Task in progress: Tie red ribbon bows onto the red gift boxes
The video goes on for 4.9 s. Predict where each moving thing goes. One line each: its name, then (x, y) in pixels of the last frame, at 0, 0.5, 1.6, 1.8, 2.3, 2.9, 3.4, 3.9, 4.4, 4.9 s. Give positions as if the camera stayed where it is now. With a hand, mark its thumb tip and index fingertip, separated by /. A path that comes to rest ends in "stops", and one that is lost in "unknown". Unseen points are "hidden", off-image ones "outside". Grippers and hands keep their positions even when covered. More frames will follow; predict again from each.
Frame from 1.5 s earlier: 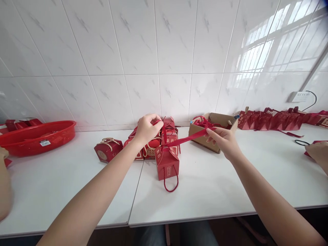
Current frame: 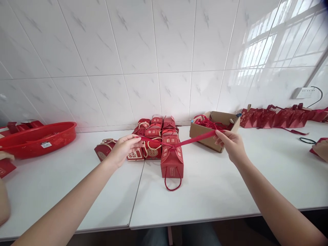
red satin ribbon: (179, 144) (176, 153) (181, 153) (181, 157) (182, 158) (180, 163) (179, 164) (177, 165) stops
left hand: (143, 139)/(140, 140) (136, 154)/(135, 156) (166, 152)/(164, 153) (167, 156)/(164, 155) (168, 157)/(167, 152) (162, 158)/(161, 156) (161, 160)/(161, 155) (164, 159)/(163, 160) (164, 159)/(165, 161) (166, 160)/(166, 161)
right hand: (215, 131)/(214, 137) (226, 148)/(225, 154) (182, 133)/(182, 138) (181, 148)/(176, 152) (180, 153)/(176, 155) (176, 155)/(172, 158) (173, 158)/(169, 160) (176, 160)/(172, 159) stops

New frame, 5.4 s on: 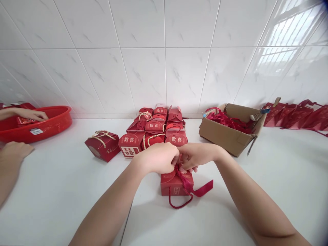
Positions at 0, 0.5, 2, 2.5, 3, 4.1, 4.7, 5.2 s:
red satin ribbon: (184, 180) (185, 180) (183, 181) (183, 181) (181, 179) (181, 179) (176, 176) (180, 173)
left hand: (169, 167)/(171, 169) (172, 165)/(172, 168) (170, 164)/(170, 168) (169, 162)/(166, 165) (169, 162)/(167, 164) (169, 163)/(168, 164) (166, 163)/(168, 162) (174, 167)/(170, 168)
right hand: (184, 172)/(179, 167) (184, 172)/(180, 168) (185, 174)/(185, 170) (185, 174)/(185, 169) (183, 174)/(188, 170) (176, 169)/(172, 165) (179, 168)/(180, 165) (183, 165)/(183, 164)

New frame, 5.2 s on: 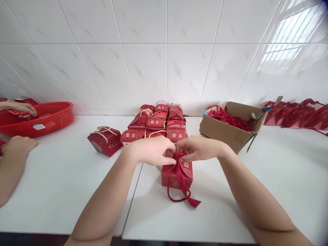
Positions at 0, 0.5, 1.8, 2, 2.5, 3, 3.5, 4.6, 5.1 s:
red gift box with red cord handle: (177, 172) (177, 171) (178, 168) (178, 168) (176, 166) (180, 166) (180, 166) (178, 160) (176, 163)
red satin ribbon: (180, 167) (180, 161) (181, 146) (181, 144) (185, 139) (188, 142) (190, 143) (188, 143) (186, 148)
left hand: (174, 161)/(170, 163) (173, 151)/(175, 155) (175, 141)/(166, 145) (178, 135)/(168, 141) (184, 143)/(178, 145) (169, 101)/(172, 117) (169, 98)/(167, 91) (178, 99)/(175, 95) (159, 90)/(160, 91)
right hand: (183, 160)/(183, 159) (186, 159)/(186, 155) (186, 147)/(189, 149) (186, 137)/(183, 138) (193, 125)/(191, 122) (210, 105)/(203, 111) (221, 101)/(213, 105) (219, 94)/(215, 101) (221, 95)/(221, 105)

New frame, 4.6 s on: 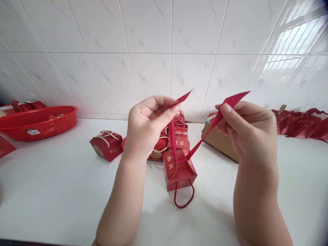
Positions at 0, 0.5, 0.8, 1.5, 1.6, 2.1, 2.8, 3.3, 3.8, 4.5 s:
red gift box with red cord handle: (180, 171) (178, 174) (180, 178) (181, 178) (181, 178) (182, 179) (180, 179) stops
red satin ribbon: (191, 153) (188, 158) (190, 161) (192, 162) (192, 160) (192, 162) (189, 161) (189, 162) (190, 162) (184, 136)
left hand: (181, 109)/(178, 106) (163, 101)/(163, 101) (164, 102)/(161, 101) (171, 102)/(171, 108) (170, 104)/(174, 106) (157, 116)/(178, 120) (167, 96)/(167, 97) (165, 96)/(164, 96) (166, 95)/(165, 96) (197, 118)/(193, 117)
right hand: (221, 106)/(217, 112) (223, 106)/(223, 115) (225, 106)/(224, 116) (223, 106)/(223, 116) (223, 106)/(222, 114) (227, 105)/(225, 111) (226, 101)/(225, 106) (224, 101)/(221, 106) (225, 101)/(224, 107) (194, 120)/(191, 120)

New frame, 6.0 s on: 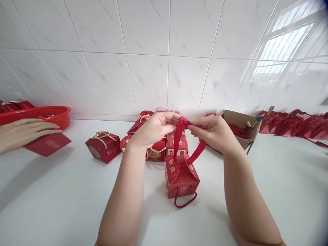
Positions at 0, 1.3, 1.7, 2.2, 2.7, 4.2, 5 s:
red gift box with red cord handle: (182, 177) (181, 177) (181, 178) (183, 182) (194, 186) (184, 183) (182, 180)
red satin ribbon: (180, 130) (178, 165) (179, 166) (182, 167) (194, 168) (186, 162) (187, 162)
left hand: (181, 129)/(190, 125) (119, 166)/(114, 169) (119, 165)/(117, 164) (176, 167)/(170, 162) (189, 171)/(185, 162) (191, 142)/(184, 153) (180, 156)/(178, 159)
right hand: (189, 129)/(190, 136) (235, 170)/(235, 178) (242, 172)/(243, 179) (195, 164)/(198, 171) (210, 169)/(205, 173) (184, 163)/(188, 167) (181, 158)/(186, 155)

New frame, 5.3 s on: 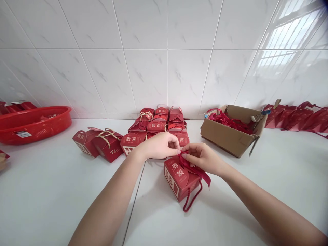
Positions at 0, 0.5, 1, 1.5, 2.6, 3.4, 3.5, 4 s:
left hand: (179, 152)/(179, 156) (183, 164)/(181, 153) (183, 163)/(183, 154) (179, 159)/(181, 158) (184, 157)/(182, 159) (183, 156)/(182, 159) (182, 156)/(181, 159) (177, 159)/(173, 161)
right hand: (183, 156)/(181, 157) (184, 157)/(182, 160) (184, 164)/(186, 154) (185, 158)/(183, 162) (186, 149)/(185, 159) (187, 144)/(197, 153) (187, 144)/(198, 153) (192, 147)/(198, 156)

